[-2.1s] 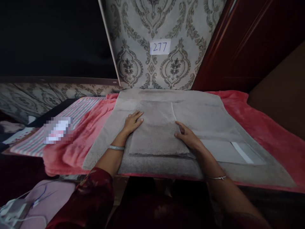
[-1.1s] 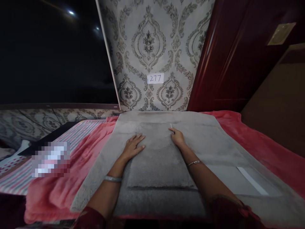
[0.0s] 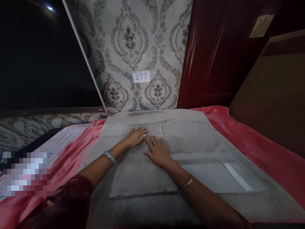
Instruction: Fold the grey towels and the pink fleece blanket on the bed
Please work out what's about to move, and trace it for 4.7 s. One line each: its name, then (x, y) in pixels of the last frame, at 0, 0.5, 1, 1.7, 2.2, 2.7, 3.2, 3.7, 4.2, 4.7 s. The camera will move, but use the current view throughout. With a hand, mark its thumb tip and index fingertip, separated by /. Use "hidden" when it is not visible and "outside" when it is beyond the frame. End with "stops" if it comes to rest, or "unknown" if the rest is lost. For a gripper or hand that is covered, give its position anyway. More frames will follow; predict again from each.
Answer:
left hand: (146, 136)/(149, 132) (154, 133)/(158, 129) (156, 133)/(159, 129) (140, 147)/(139, 136) unknown
right hand: (144, 151)/(145, 140) (143, 157)/(143, 143) (151, 201)/(140, 175) (149, 134)/(150, 125) (148, 133)/(151, 127) (136, 133)/(135, 127) (136, 136)/(134, 131) (130, 157)/(129, 145) (142, 180)/(137, 165) unknown

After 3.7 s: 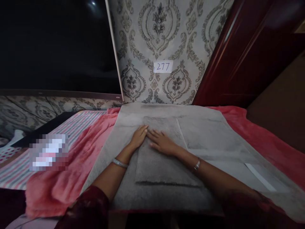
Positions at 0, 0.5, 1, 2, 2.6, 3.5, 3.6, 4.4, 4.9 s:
small grey plush towel: (179, 150) (179, 150) (179, 150) (179, 150) (179, 150) (179, 150) (183, 146) (189, 148) (174, 146)
left hand: (145, 130)/(149, 125) (150, 129)/(153, 125) (174, 131)/(176, 124) (176, 125)/(177, 120) (176, 123)/(177, 118) (182, 145)/(182, 134) (182, 145)/(182, 134) (179, 138)/(180, 136) (152, 120)/(160, 121)
right hand: (149, 146)/(146, 135) (167, 168)/(159, 154) unknown

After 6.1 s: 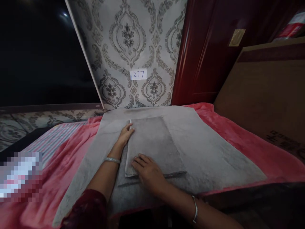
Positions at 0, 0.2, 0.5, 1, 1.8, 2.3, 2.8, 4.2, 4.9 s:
right hand: (138, 171)/(130, 164) (139, 172)/(130, 167) (140, 174)/(131, 170) (147, 167)/(138, 161) (149, 182)/(137, 167) (148, 166)/(138, 156) (150, 175)/(137, 162) (160, 149)/(156, 137) (172, 163)/(165, 155)

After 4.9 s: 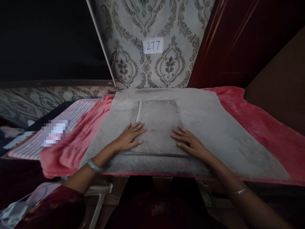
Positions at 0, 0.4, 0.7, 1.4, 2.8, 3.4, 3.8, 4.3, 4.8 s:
left hand: (143, 141)/(147, 130) (135, 148)/(140, 146) (140, 149)/(146, 137) (140, 155)/(147, 141) (149, 115)/(149, 108) (138, 109)/(135, 104) (137, 108)/(133, 106) (142, 110)/(140, 109) (142, 111)/(140, 110)
right hand: (176, 143)/(170, 136) (148, 146)/(139, 137) (146, 127)/(141, 120) (141, 107)/(138, 103) (145, 159)/(136, 142) (178, 109)/(177, 103) (175, 109)/(177, 106) (175, 109)/(171, 108) (176, 109)/(175, 105)

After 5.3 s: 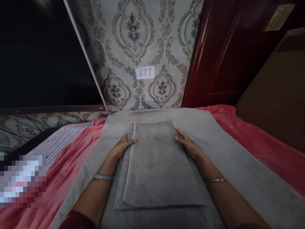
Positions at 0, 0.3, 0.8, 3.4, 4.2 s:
small grey plush towel: (155, 160) (157, 161) (155, 163) (151, 150) (153, 158)
left hand: (138, 140)/(135, 136) (136, 140)/(136, 136) (126, 131)/(135, 132) unknown
right hand: (174, 137)/(173, 128) (174, 133)/(175, 126) (124, 142)/(135, 134) (172, 142)/(171, 137) (183, 172)/(178, 150)

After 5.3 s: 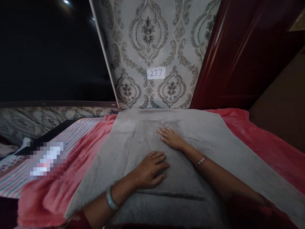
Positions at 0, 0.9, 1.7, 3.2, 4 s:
left hand: (165, 177)/(171, 166) (149, 128)/(153, 126) (176, 128)/(179, 128) (178, 122)/(180, 122) (175, 127)/(178, 127)
right hand: (161, 138)/(157, 131) (144, 166)/(137, 153) (166, 151)/(160, 141) (173, 147)/(168, 136) (174, 185)/(162, 169)

